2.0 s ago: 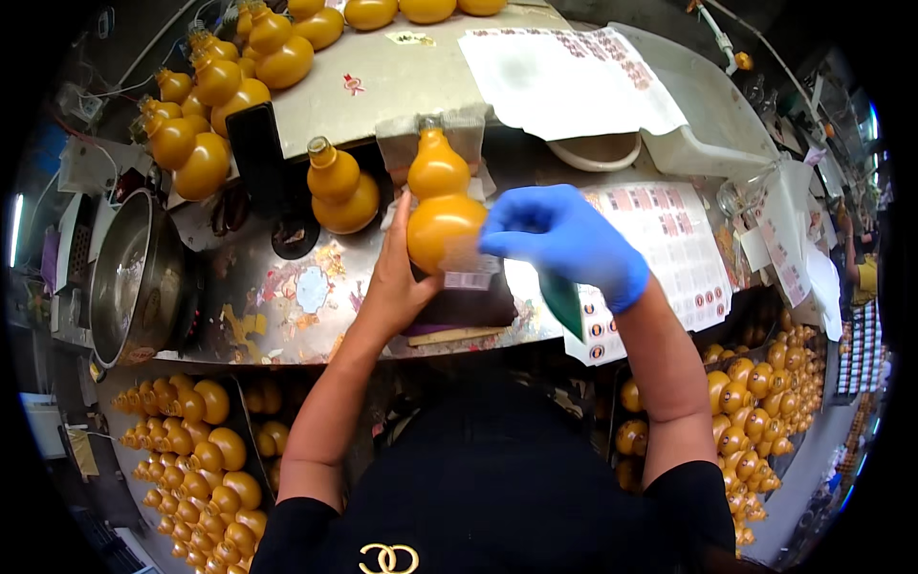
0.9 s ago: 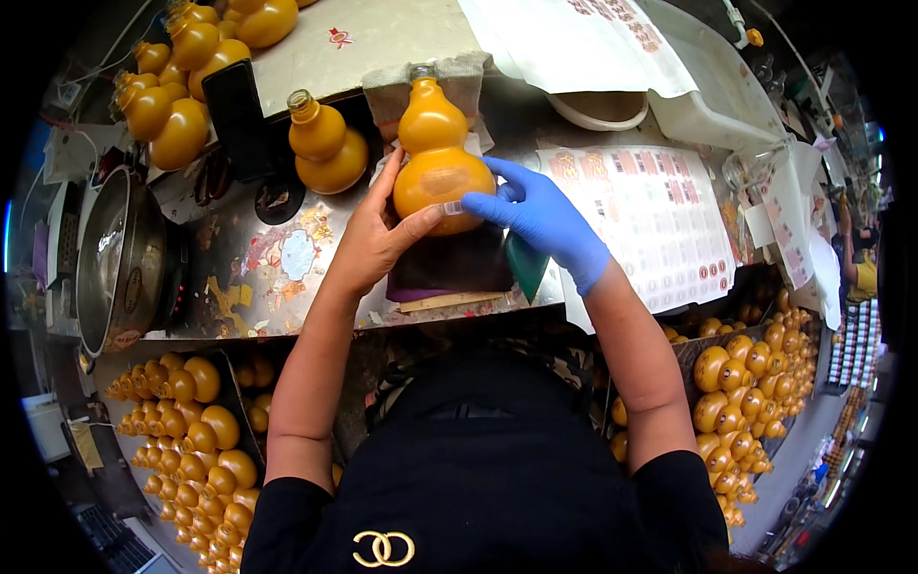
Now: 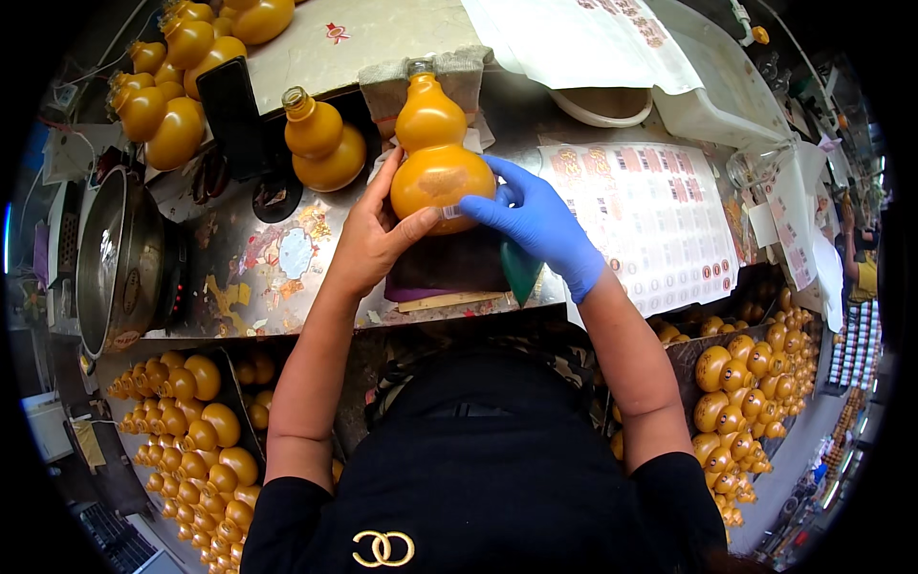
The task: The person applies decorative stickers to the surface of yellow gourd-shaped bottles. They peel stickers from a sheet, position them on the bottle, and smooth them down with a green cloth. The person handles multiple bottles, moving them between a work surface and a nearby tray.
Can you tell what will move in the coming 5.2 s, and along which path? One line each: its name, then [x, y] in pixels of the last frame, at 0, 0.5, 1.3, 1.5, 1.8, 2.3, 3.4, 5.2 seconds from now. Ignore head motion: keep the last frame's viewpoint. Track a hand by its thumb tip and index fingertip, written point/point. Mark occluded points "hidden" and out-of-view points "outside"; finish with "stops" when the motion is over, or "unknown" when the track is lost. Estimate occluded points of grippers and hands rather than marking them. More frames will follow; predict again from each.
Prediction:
green squeegee: [521, 267] [523, 216] [489, 243] [435, 231] [506, 234] [518, 250] [524, 249] [466, 121]
left hand: [438, 208]/[408, 149] [423, 201]/[399, 149] [405, 184]/[403, 146] [402, 183]/[405, 150] [410, 186]/[389, 142] [435, 186]/[409, 145] [432, 168]/[408, 137] [442, 186]/[398, 135]
right hand: [462, 205]/[471, 165] [535, 184]/[519, 176] [486, 242]/[487, 219] [450, 266]/[425, 247] [523, 212]/[511, 202] [469, 179]/[465, 163] [458, 171]/[477, 173] [467, 135]/[473, 107]

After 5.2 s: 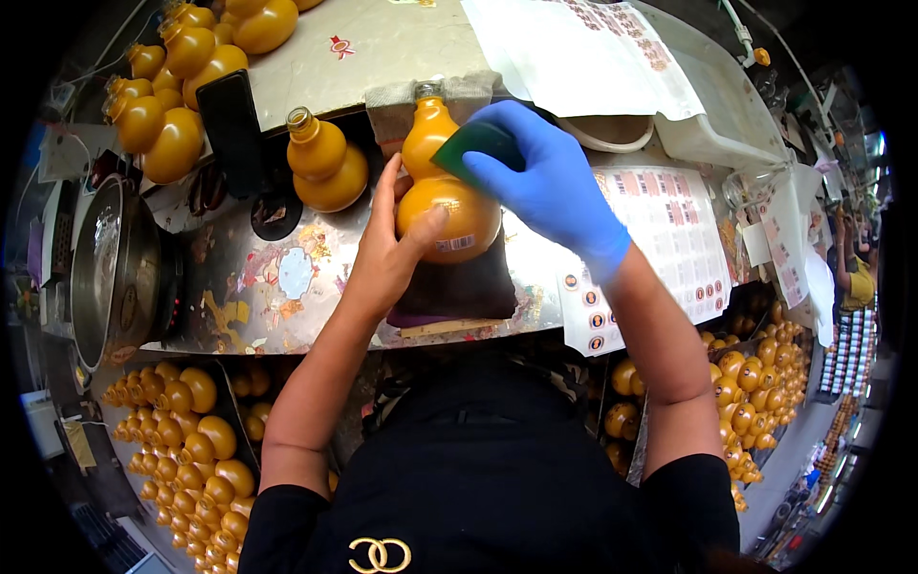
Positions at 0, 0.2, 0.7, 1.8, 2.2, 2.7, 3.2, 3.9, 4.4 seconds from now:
green squeegee: [473, 152] [500, 212] [475, 241] [480, 161] [477, 187] [474, 189] [488, 169] [463, 276] [465, 285]
left hand: [447, 217]/[401, 159] [427, 196]/[398, 157] [412, 193]/[399, 156] [448, 197]/[402, 146] [422, 182]/[404, 147] [431, 185]/[406, 147] [426, 185]/[403, 150] [409, 184]/[416, 161] [403, 183]/[411, 162]
right hand: [475, 167]/[480, 137] [493, 212]/[513, 186] [494, 260]/[492, 242] [478, 158]/[482, 132] [480, 179]/[485, 154] [471, 186]/[475, 157] [486, 170]/[494, 145] [490, 303]/[466, 299] [494, 293]/[479, 289]

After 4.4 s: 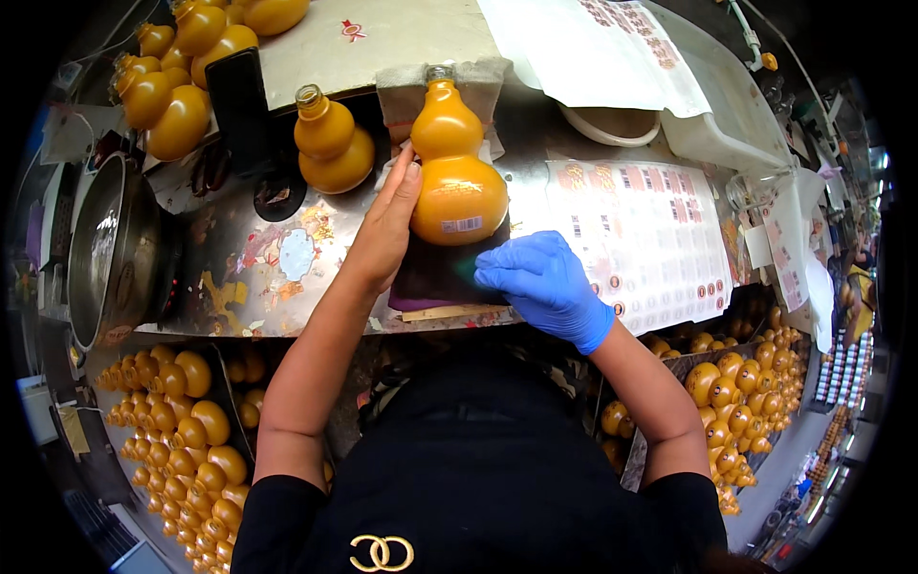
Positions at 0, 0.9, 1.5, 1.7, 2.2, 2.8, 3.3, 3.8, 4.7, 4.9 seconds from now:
yellow gourd-shaped bottle: [455, 168] [445, 175] [428, 186] [425, 185] [455, 174] [455, 174] [455, 174] [455, 174] [455, 172] [448, 166]
green squeegee: [470, 268] [565, 172] [702, 108] [720, 112] [727, 80] [721, 15] [670, 152] [644, 163] [644, 244] [592, 243]
white sheet of red character stickers: [592, 53] [592, 53] [567, 63] [576, 62] [601, 41] [620, 1] [538, 40] [514, 38] [524, 43] [524, 43]
clear sticker with Chinese characters: hidden hidden hidden hidden hidden hidden hidden [649, 109] [534, 198] [478, 220]
left hand: [411, 164]/[419, 146] [435, 256]/[396, 168] [432, 250]/[377, 176] [437, 255]/[374, 178] [607, 122]/[609, 57] [549, 2]/outside [448, 73]/[455, 32] [371, 185]/[356, 138] [456, 244]/[445, 167] [447, 242]/[415, 164]
right hand: [500, 277]/[484, 272] [591, 123]/[567, 144] [701, 71]/[693, 91] [708, 76]/[705, 89] [716, 47]/[718, 56] outside [666, 104]/[655, 113] [660, 129]/[656, 128] [542, 199]/[485, 133] [482, 212]/[413, 165]

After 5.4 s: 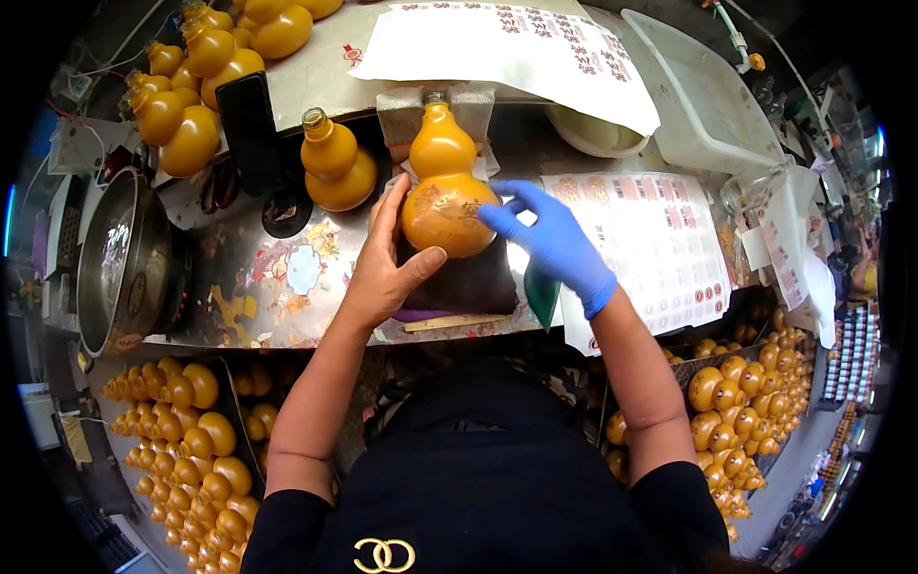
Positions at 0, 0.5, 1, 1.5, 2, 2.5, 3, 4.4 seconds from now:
green squeegee: [541, 291] [545, 286] [539, 286] [536, 289] [532, 294] [530, 296] [521, 244] [516, 274]
left hand: [456, 267]/[401, 177] [441, 235]/[404, 177] [432, 219]/[417, 181] [439, 229]/[418, 181] [439, 230]/[417, 180] [435, 232]/[417, 181] [434, 227]/[411, 175] [448, 242]/[418, 178]
right hand: [480, 210]/[495, 185] [482, 220]/[487, 197] [480, 215]/[480, 206] [479, 223]/[479, 196] [476, 224]/[479, 193] [474, 230]/[480, 197] [520, 234]/[519, 217] [484, 227]/[495, 210]

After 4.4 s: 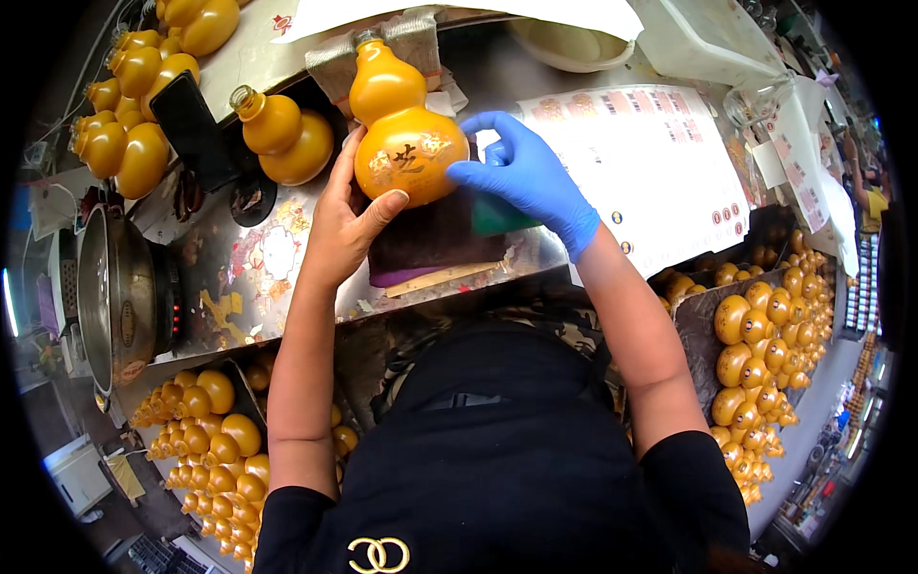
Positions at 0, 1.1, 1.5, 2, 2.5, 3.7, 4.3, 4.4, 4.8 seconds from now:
yellow gourd-shaped bottle: [402, 128] [398, 130] [399, 129] [401, 131] [403, 128] [391, 134] [378, 128] [375, 127] [366, 134]
green squeegee: [501, 214] [503, 205] [500, 207] [496, 212] [498, 223] [500, 249] [481, 248] [473, 250] [465, 256]
clear sticker with Chinese characters: [404, 155] [391, 155] [389, 153] [392, 154] [394, 153] [373, 165] [346, 151] [346, 145] [338, 149]
right hand: [450, 167]/[464, 145] [447, 174]/[440, 127] [443, 174]/[435, 121] [448, 150]/[433, 116] [442, 178]/[430, 121] [445, 201]/[431, 127] [428, 210]/[424, 107] [418, 208]/[425, 109] [408, 205]/[418, 111]

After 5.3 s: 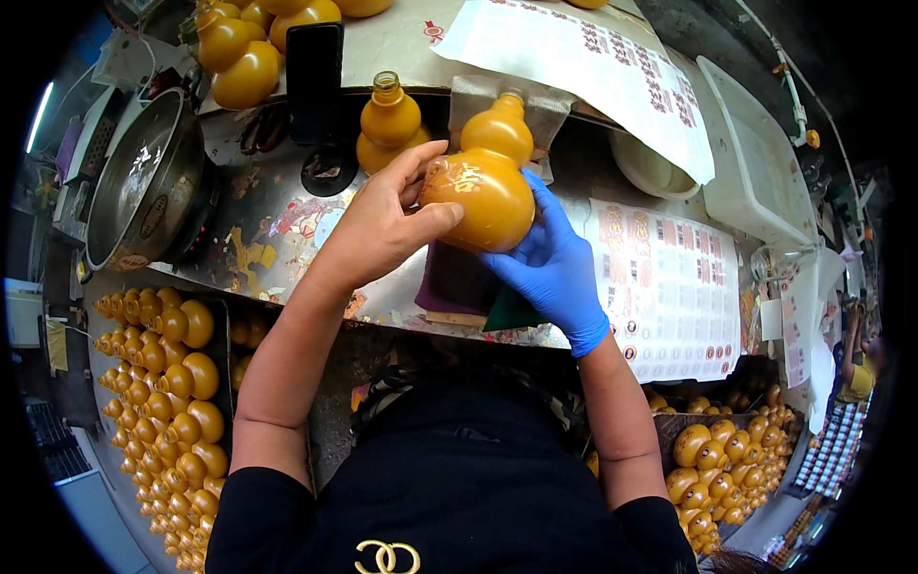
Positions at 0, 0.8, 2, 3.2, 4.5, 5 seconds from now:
yellow gourd-shaped bottle: [485, 177] [488, 179] [491, 180] [517, 188] stops
green squeegee: [512, 311] [517, 310] [522, 312] [574, 339] [558, 347] [555, 348]
clear sticker with Chinese characters: [452, 178] [458, 181] [463, 183] [501, 233] [498, 241] [496, 243]
left hand: [459, 207]/[443, 150] [477, 235]/[448, 154] [475, 258]/[462, 151] [486, 217]/[475, 205] [513, 264]/[504, 185] [515, 268]/[502, 180]
right hand: [485, 252]/[523, 177] [491, 253]/[524, 178] [496, 254]/[527, 180] [546, 257]/[529, 241] [531, 269]/[526, 269] [530, 268]/[525, 269]

